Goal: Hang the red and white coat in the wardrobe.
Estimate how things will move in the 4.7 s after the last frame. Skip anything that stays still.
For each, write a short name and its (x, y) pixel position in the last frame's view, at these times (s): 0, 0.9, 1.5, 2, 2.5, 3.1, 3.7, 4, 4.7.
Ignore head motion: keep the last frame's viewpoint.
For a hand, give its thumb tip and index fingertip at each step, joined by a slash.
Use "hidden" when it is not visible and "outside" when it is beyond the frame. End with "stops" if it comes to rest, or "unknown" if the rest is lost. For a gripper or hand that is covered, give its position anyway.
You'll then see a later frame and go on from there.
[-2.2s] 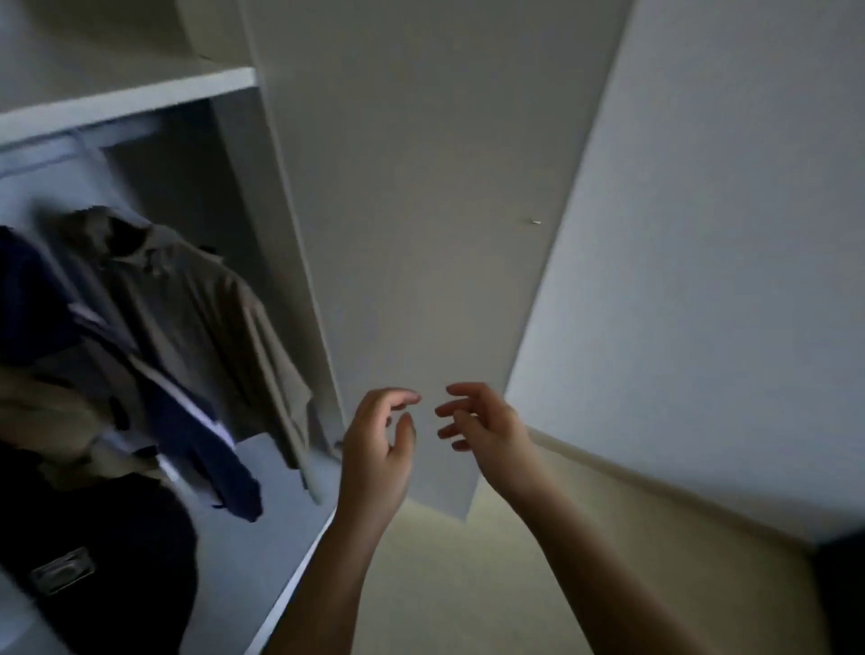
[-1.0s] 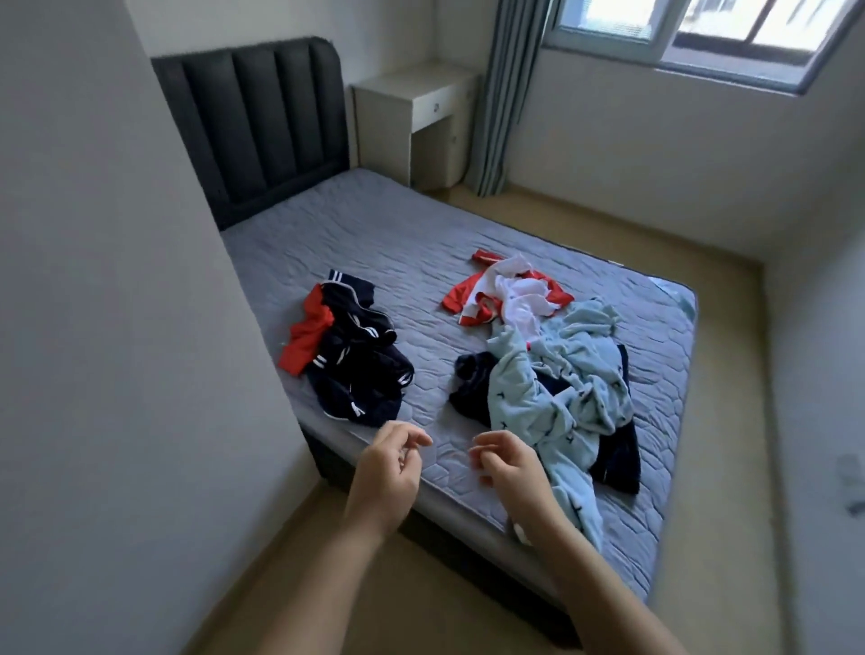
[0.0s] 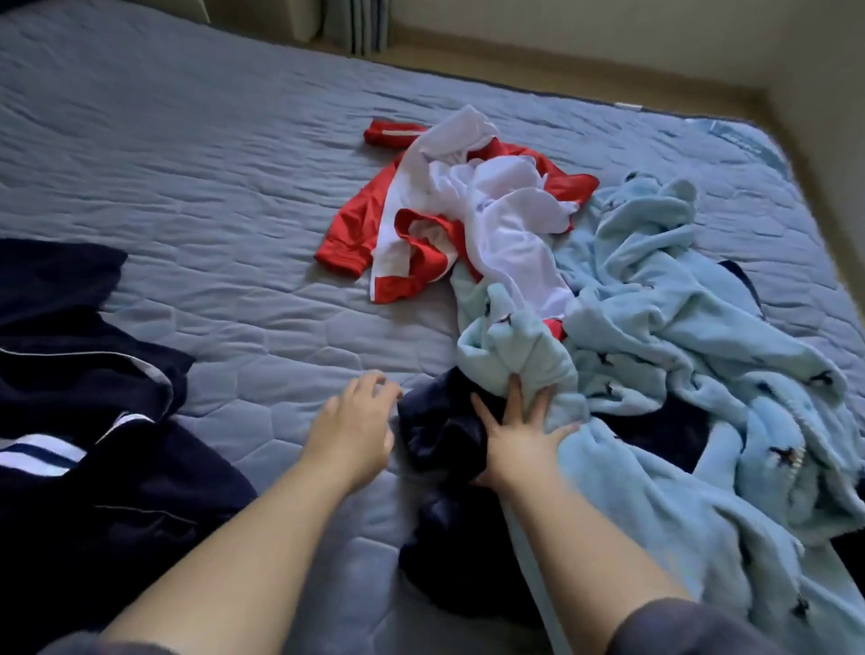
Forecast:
red and white zip jacket: (466, 209) (471, 213) (463, 251) (456, 307) (485, 425) (431, 633) (443, 600) outside hidden
left hand: (387, 418)/(399, 383) (427, 282)/(438, 282) (369, 462)/(382, 459) outside outside outside outside outside unknown
right hand: (471, 475)/(474, 389) (467, 445)/(468, 387) (493, 460)/(472, 401) (499, 464)/(469, 437) outside outside (581, 574)/(556, 539) outside unknown

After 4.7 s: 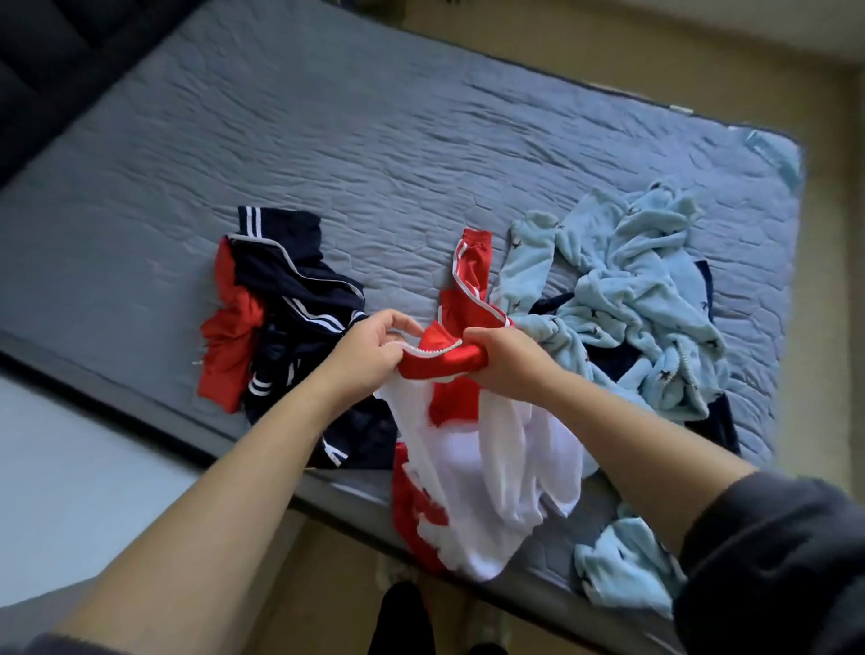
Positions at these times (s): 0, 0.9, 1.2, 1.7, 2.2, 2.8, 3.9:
red and white zip jacket: (466, 439) hidden hidden hidden hidden (708, 460) (578, 416)
right hand: (468, 367)/(475, 365) outside unknown

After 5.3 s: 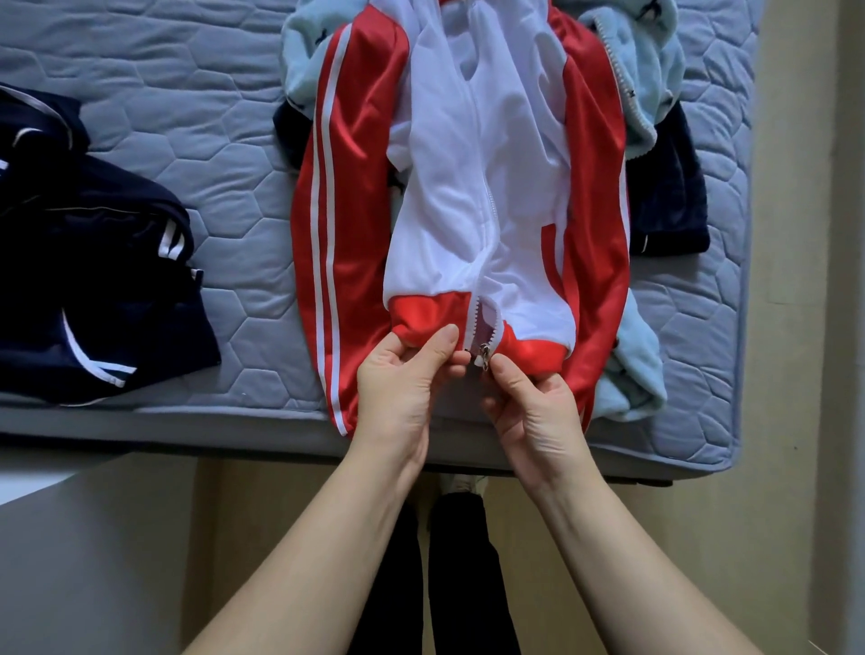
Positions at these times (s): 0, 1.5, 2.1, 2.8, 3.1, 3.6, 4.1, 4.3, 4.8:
red and white zip jacket: (470, 196) (479, 191) (478, 196) (468, 178) (468, 185) (468, 149) (475, 171) (473, 145) (476, 167)
left hand: (459, 332)/(452, 326) (472, 309)/(466, 316) (470, 320)/(463, 330) (437, 350)/(426, 359) (398, 387)/(380, 406) (456, 297)/(438, 305) (427, 320)/(411, 312) (479, 219)/(461, 234) (459, 269)/(445, 285)
right hand: (488, 360)/(482, 343) (490, 345)/(487, 330) (488, 328)/(499, 322) (462, 366)/(447, 382) (499, 273)/(492, 275) (486, 231)/(470, 237) (524, 116)/(509, 117) (519, 130)/(502, 131) (514, 151)/(496, 152)

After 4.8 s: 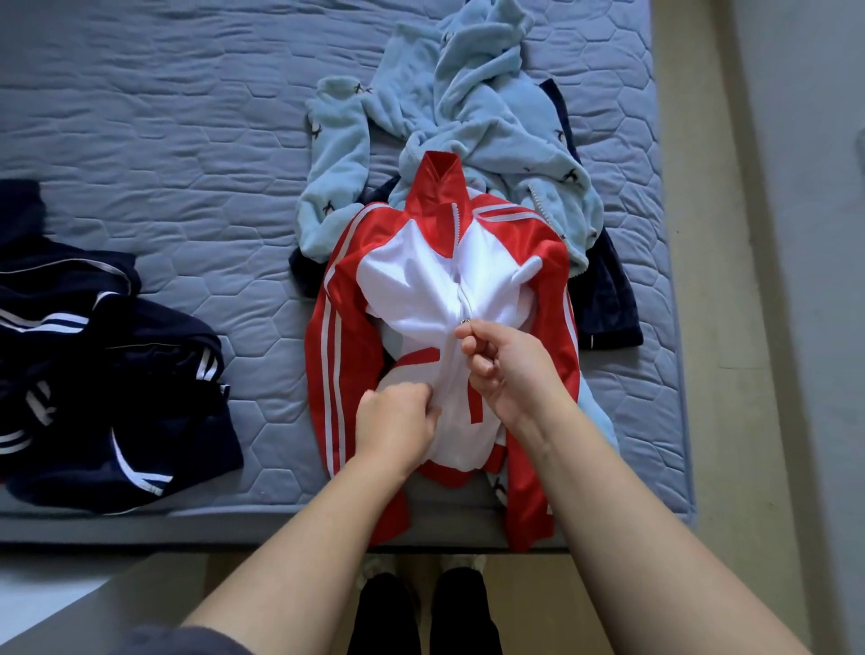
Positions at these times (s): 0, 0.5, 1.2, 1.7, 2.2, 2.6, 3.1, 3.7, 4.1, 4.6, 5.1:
red and white zip jacket: (443, 331) (447, 351) (466, 356) (428, 402) hidden hidden hidden hidden hidden hidden hidden
left hand: (438, 394)/(428, 409) (381, 342)/(386, 353) (426, 292)/(441, 278) (330, 325)/(401, 320) unknown
right hand: (467, 328)/(454, 333) (477, 340)/(463, 347) (510, 373)/(505, 379) (463, 334)/(473, 332) unknown

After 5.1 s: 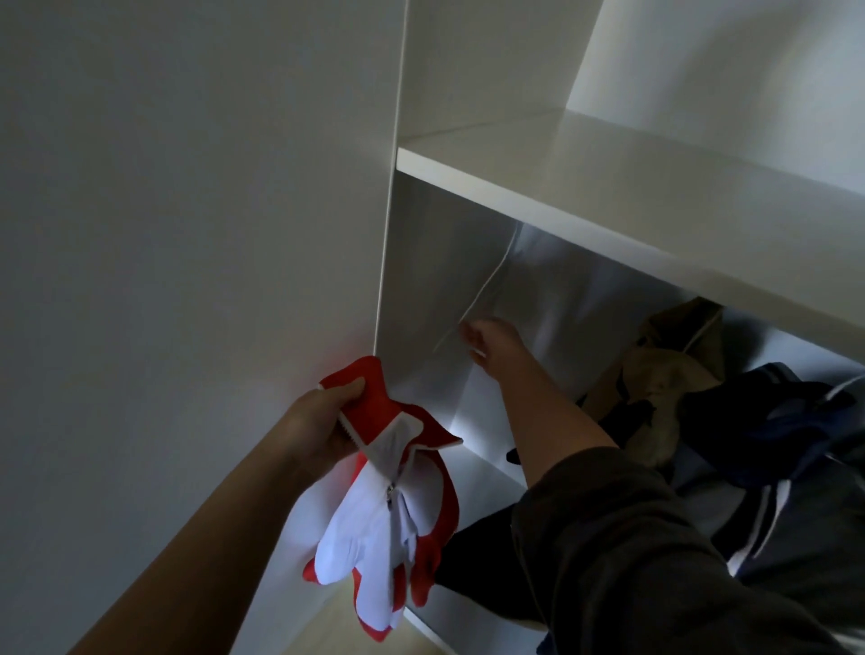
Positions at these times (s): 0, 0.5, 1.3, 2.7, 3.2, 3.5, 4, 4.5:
red and white zip jacket: (383, 500) (364, 518) (377, 518) outside outside outside outside outside
white wire hanger: (489, 281) (483, 277) (485, 282) (615, 548) (412, 640) outside outside (556, 649)
left hand: (365, 382)/(368, 380) (356, 392)/(359, 392) (352, 398)/(348, 396) (276, 622)/(298, 598) (136, 534)/(137, 594) (120, 572)/(154, 561) outside outside
right hand: (469, 329)/(467, 320) (456, 304)/(454, 306) (480, 301)/(471, 289) outside outside outside outside outside

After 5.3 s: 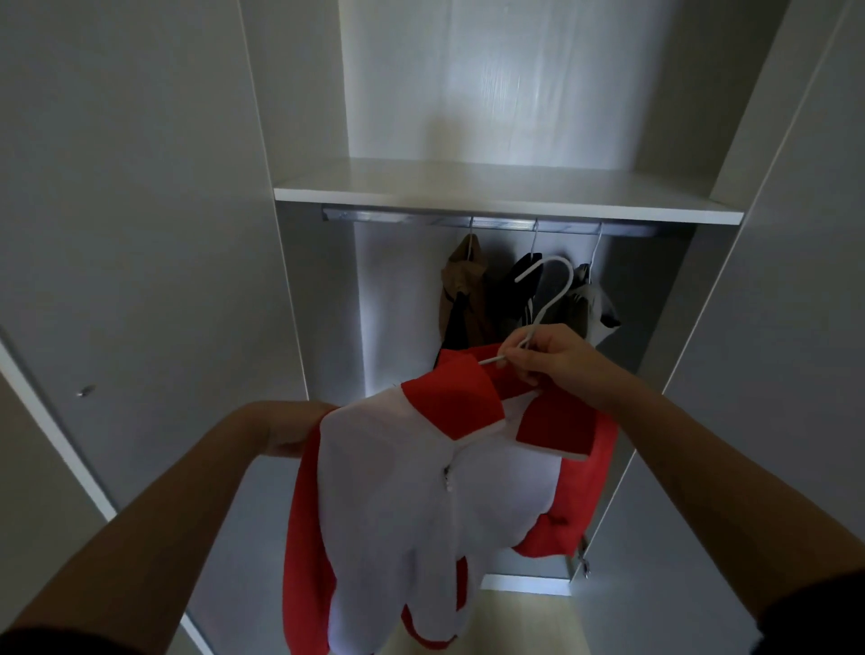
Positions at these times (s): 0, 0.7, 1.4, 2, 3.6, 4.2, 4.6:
red and white zip jacket: (439, 493) (475, 518) (457, 469) (440, 435) (393, 324) (419, 332) (412, 329)
white wire hanger: (516, 351) (538, 346) (487, 325) (463, 324) (403, 237) (412, 252) (411, 251)
left hand: (349, 433)/(365, 441) (378, 350)/(353, 370) (409, 329)/(401, 337) (396, 323)/(389, 331) (369, 283)/(376, 282) (398, 325)/(400, 321) (407, 342)/(401, 332)
right hand: (504, 350)/(501, 367) (518, 355)/(518, 372) (554, 354)/(549, 365) (520, 336)/(490, 353) (395, 265)/(393, 271) (421, 277)/(423, 256) (421, 299)/(423, 287)

